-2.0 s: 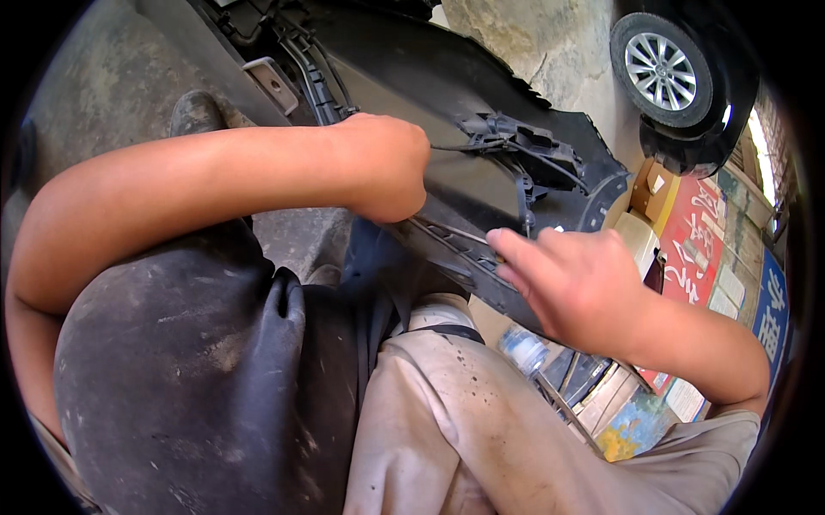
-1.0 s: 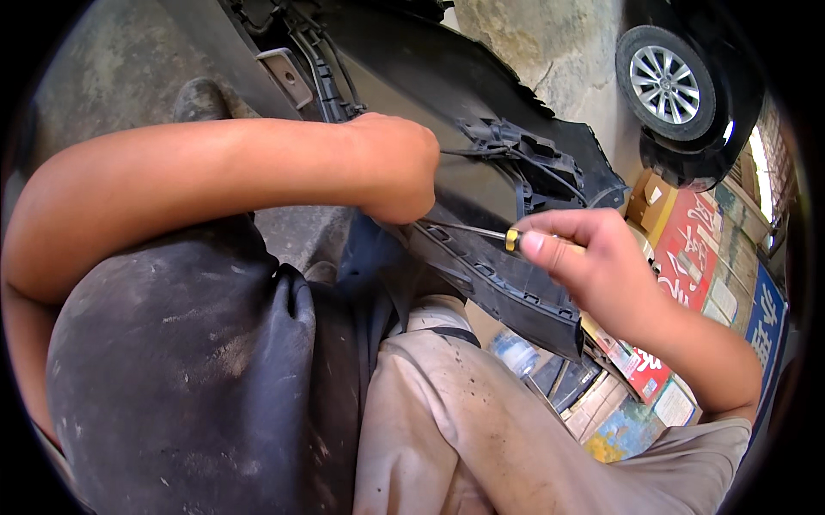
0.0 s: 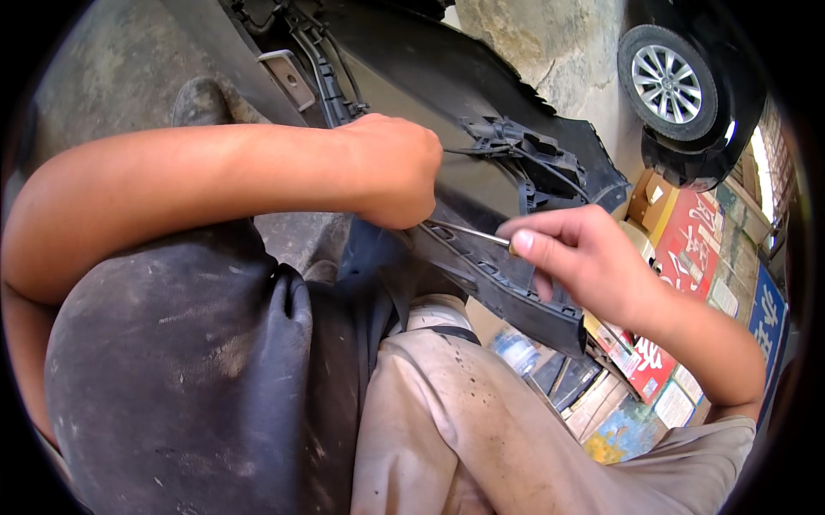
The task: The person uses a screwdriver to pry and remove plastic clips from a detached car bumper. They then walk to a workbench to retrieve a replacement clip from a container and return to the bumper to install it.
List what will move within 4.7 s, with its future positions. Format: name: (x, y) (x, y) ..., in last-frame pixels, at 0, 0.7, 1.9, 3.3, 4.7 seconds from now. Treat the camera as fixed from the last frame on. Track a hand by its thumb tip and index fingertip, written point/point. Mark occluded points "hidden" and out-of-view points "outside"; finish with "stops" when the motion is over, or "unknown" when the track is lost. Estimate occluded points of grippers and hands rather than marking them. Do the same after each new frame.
yellow and black screwdriver: (511, 246) (510, 236) (511, 244) (515, 246) (526, 254)
black plastic car bumper: (441, 129) (442, 130) (440, 128) (442, 130) (408, 124)
left hand: (394, 196)/(379, 191) (391, 197)/(375, 195) (396, 196)/(379, 193) (399, 197)/(378, 192) (287, 163)/(296, 138)
right hand: (524, 261)/(517, 231) (519, 260)/(526, 230) (529, 263)/(523, 229) (513, 243)/(504, 230) (561, 261)/(534, 237)

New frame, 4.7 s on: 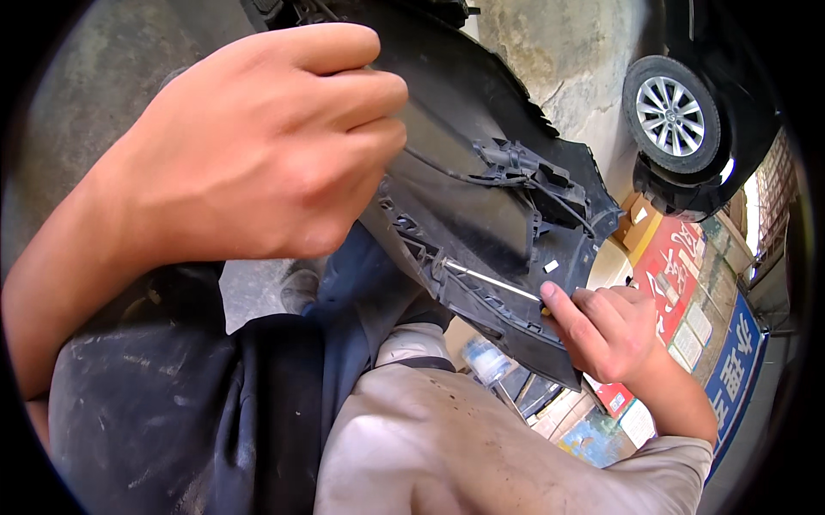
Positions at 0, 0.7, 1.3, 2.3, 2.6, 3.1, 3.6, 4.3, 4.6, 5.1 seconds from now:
yellow and black screwdriver: (538, 300) (533, 306) (529, 308) (527, 296) (532, 296) (526, 299) (513, 300) (491, 297) (516, 309) (524, 305)
black plastic car bumper: (451, 161) (427, 144) (417, 149) (444, 148) (439, 149) (450, 155) (448, 155) (455, 158) stops
left hand: (297, 185)/(312, 157) (273, 193)/(323, 158) (345, 215)/(362, 199) (363, 221)/(383, 201) (346, 256)/(360, 228) (403, 264)/(409, 250) (371, 260)/(378, 251) (372, 250)/(375, 250) (379, 245)/(383, 245) (385, 248)/(391, 247)
right hand: (569, 309)/(550, 287) (560, 320)/(540, 290) (566, 325)/(542, 290) (531, 296)/(510, 297) (536, 298)/(514, 301) (559, 321)/(539, 286) (508, 318)/(501, 289) (503, 312)/(486, 277) (541, 344)/(519, 308) (533, 329)/(519, 300)

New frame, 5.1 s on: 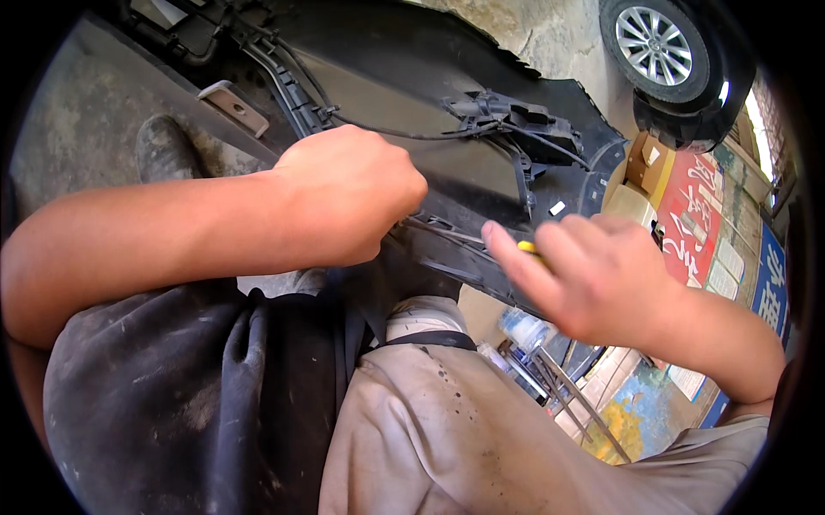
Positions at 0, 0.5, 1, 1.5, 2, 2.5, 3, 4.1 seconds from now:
yellow and black screwdriver: (509, 246) (501, 244) (505, 240) (499, 241) (508, 244) (533, 240) (533, 263) (532, 271)
black plastic car bumper: (407, 116) (409, 114) (407, 113) (405, 115) (377, 99) (327, 105) (364, 108) (375, 136)
left hand: (355, 215)/(362, 214) (359, 226)/(359, 211) (356, 228)/(359, 210) (356, 218)/(362, 206) (217, 191)/(222, 145) (237, 196)/(239, 141) (230, 190)/(234, 141) (190, 175)/(217, 152)
right hand: (522, 269)/(503, 241) (523, 263)/(523, 236) (517, 263)/(508, 230) (542, 265)/(518, 226) (536, 262)/(517, 224) (542, 257)/(536, 219) (547, 272)/(564, 250) (551, 326)/(569, 248)

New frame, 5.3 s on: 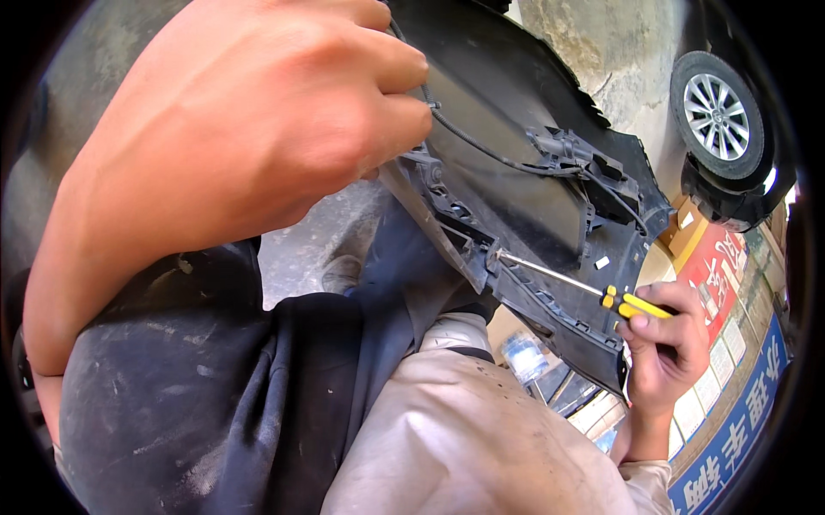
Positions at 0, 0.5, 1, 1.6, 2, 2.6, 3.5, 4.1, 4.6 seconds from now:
black plastic car bumper: (496, 161) (494, 157) (479, 175) (478, 175) (470, 177) (506, 149) (519, 139) (512, 140) (516, 146)
left hand: (331, 166)/(345, 125) (333, 126)/(327, 103) (351, 138)/(348, 105) (349, 146)/(351, 100) (331, 154)/(337, 105) (335, 167)/(355, 115) (314, 169)/(339, 116) (315, 167)/(341, 114) (319, 167)/(347, 116)
right hand: (621, 319)/(637, 316) (631, 323)/(651, 306) (632, 324)/(654, 316) (637, 309)/(666, 268) (640, 321)/(654, 297) (633, 303)/(651, 290) (612, 324)/(637, 302) (608, 331)/(638, 309) (621, 333)/(637, 323)

